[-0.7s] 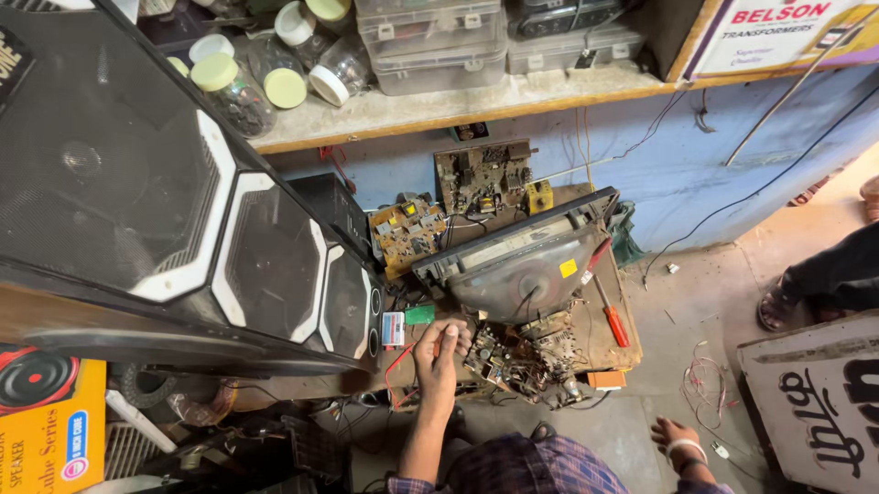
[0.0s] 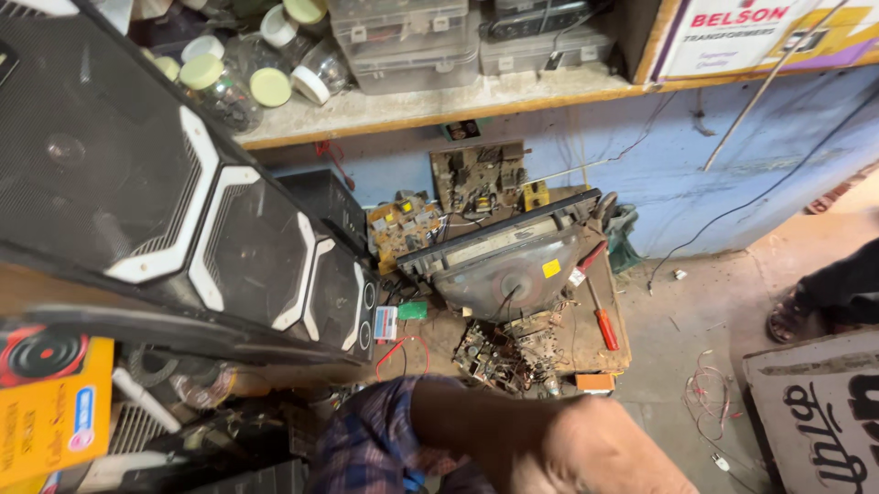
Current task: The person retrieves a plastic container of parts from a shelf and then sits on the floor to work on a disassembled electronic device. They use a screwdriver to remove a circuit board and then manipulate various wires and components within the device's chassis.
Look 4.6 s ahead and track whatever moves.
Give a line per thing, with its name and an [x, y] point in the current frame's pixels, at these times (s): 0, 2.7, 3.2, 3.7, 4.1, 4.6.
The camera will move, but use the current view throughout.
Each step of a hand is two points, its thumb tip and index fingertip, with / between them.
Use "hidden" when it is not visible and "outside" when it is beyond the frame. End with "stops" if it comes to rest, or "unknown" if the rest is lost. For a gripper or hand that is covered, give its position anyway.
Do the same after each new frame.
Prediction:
translucent purple plastic container with hinged lid: hidden hidden [575, 75] [584, 235] [566, 284] [560, 326]

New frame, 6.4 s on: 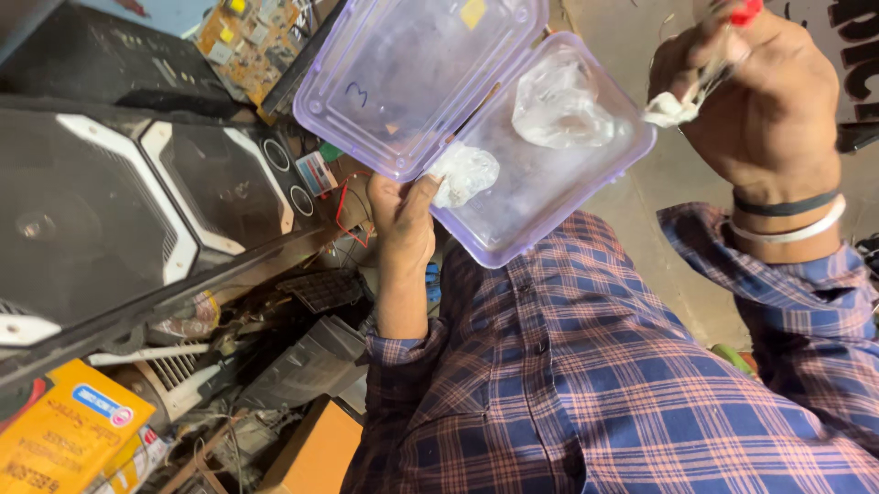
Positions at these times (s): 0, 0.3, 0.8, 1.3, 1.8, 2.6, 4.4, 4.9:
translucent purple plastic container with hinged lid: [488, 123] [433, 111] [446, 83] [464, 127] [499, 163] [481, 173] hidden hidden
small metal item with red strap: [707, 71] [813, 16] outside hidden hidden hidden hidden hidden
left hand: [437, 172]/[429, 141] [409, 169]/[396, 129] [416, 134]/[414, 100] [436, 167]/[435, 139] [446, 168]/[442, 138] [416, 161]/[417, 141] [325, 176]/[339, 156] [312, 200]/[317, 193]
right hand: [721, 53]/[694, 89] [811, 19]/[787, 24] outside [632, 158]/[630, 161] [599, 149]/[559, 89] [559, 156]/[559, 101] unknown

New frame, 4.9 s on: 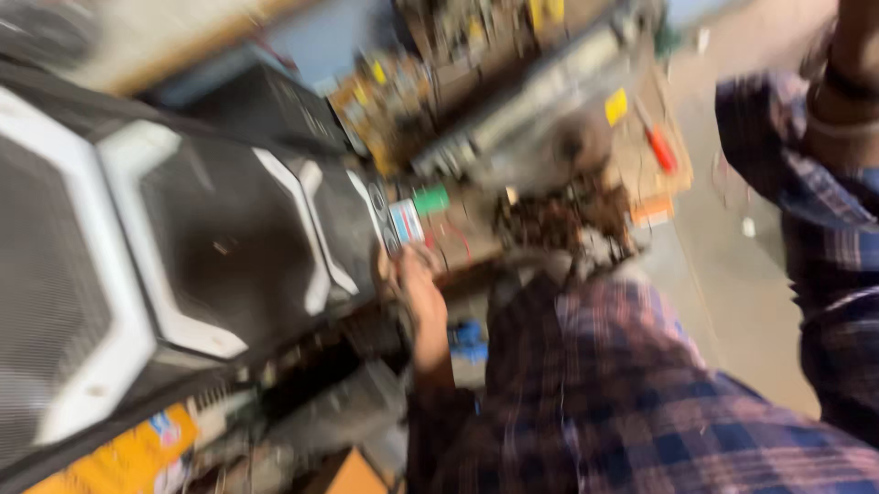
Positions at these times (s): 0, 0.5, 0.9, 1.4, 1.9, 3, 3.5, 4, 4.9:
thin black power cord: hidden hidden hidden hidden hidden [526, 246] [578, 272] [561, 312] [628, 310]
left hand: [407, 248]/[412, 242] [540, 298]/[508, 295] [528, 320]/[502, 306] [522, 294]/[500, 289] [501, 266]/[476, 267] [535, 246]/[512, 234] [519, 229]/[525, 227] [509, 283]/[526, 291] [478, 295]/[474, 295]

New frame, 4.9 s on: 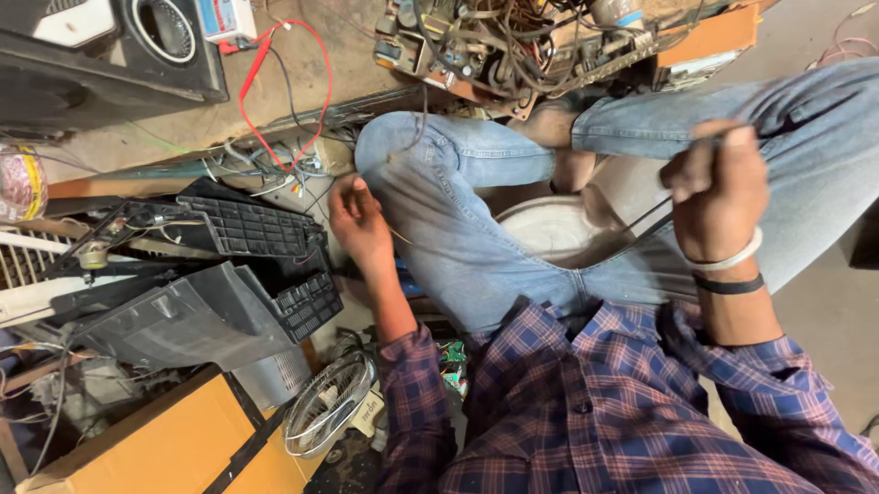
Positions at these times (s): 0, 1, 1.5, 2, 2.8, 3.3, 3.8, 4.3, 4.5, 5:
thin black power cord: [604, 244] [629, 214] [617, 214] [620, 198] [626, 183] [629, 181] [656, 142] [684, 100] [682, 105] [680, 109]
left hand: [356, 176]/[357, 178] [640, 145]/[642, 147] [661, 115]/[659, 116] [673, 100]/[667, 104] [675, 101]/[667, 101] [679, 92]/[673, 95] [685, 88]/[681, 82] [689, 85]/[675, 95] [692, 85]/[682, 91] [688, 92]/[680, 98]
right hand: [731, 140]/[684, 150] [665, 146]/[659, 147] [665, 128]/[664, 142] unknown

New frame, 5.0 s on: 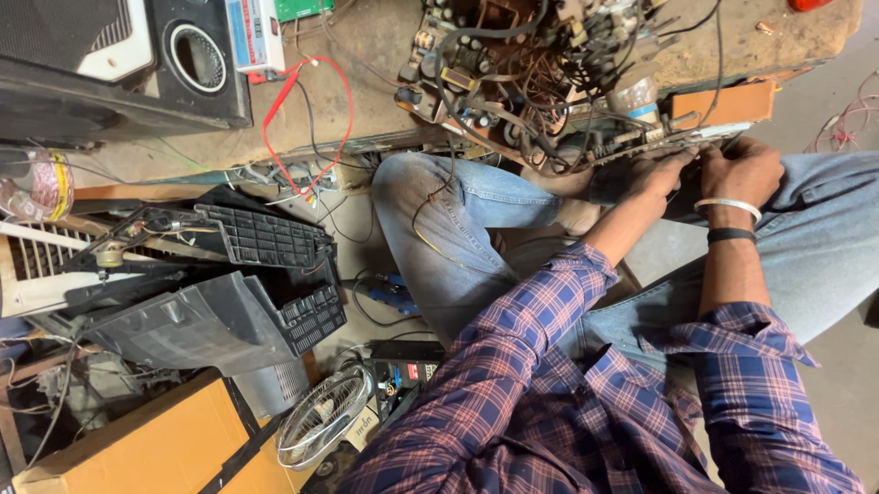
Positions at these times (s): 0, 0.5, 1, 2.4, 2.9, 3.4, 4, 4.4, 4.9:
large TV circuit board with wires: [515, 75] [515, 75] [515, 75] [515, 75] [515, 75] [511, 105] [493, 129] [507, 155] [544, 215]
red-handled screwdriver: [810, 4] [810, 4] hidden hidden hidden hidden [814, 135] [691, 104] [830, 200]
thin black power cord: [694, 158] [695, 158] [698, 155] [538, 277] hidden hidden hidden hidden hidden
left hand: [702, 142]/[695, 146] [703, 141]/[697, 142] [705, 138]/[701, 138] [407, 248]/[410, 248] [287, 259]/[265, 256] [451, 126]/[433, 102] [432, 142]/[422, 139] [415, 173]/[401, 169] [433, 186]/[425, 183]
right hand: [706, 144]/[723, 147] [706, 142]/[721, 148] [704, 138]/[722, 143] [700, 193]/[717, 158] unknown

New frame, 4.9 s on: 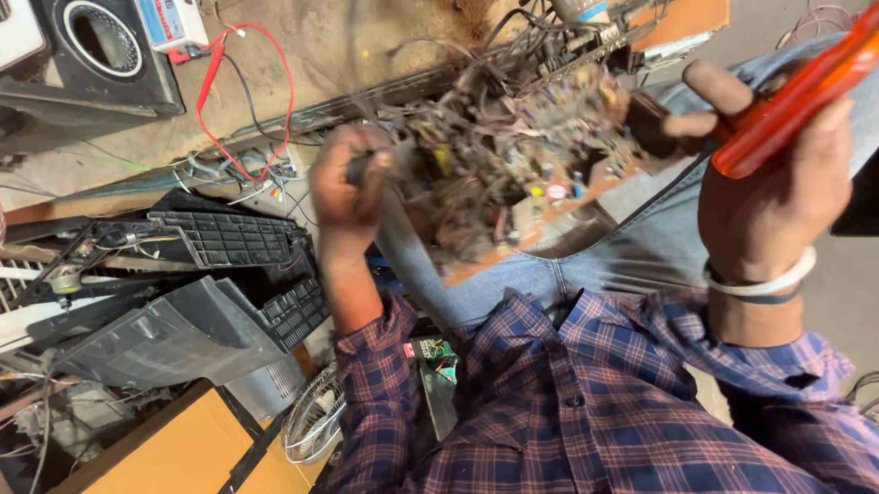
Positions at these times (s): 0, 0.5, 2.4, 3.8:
large TV circuit board with wires: [508, 158] [510, 125] [549, 95] [524, 111]
red-handled screwdriver: [797, 96] [744, 59] hidden [658, 138]
left hand: [390, 148]/[382, 147] [424, 125]/[415, 137] [504, 147]/[511, 123] [516, 152]/[522, 135]
right hand: [830, 122]/[773, 81] [761, 65]/[744, 26] unknown

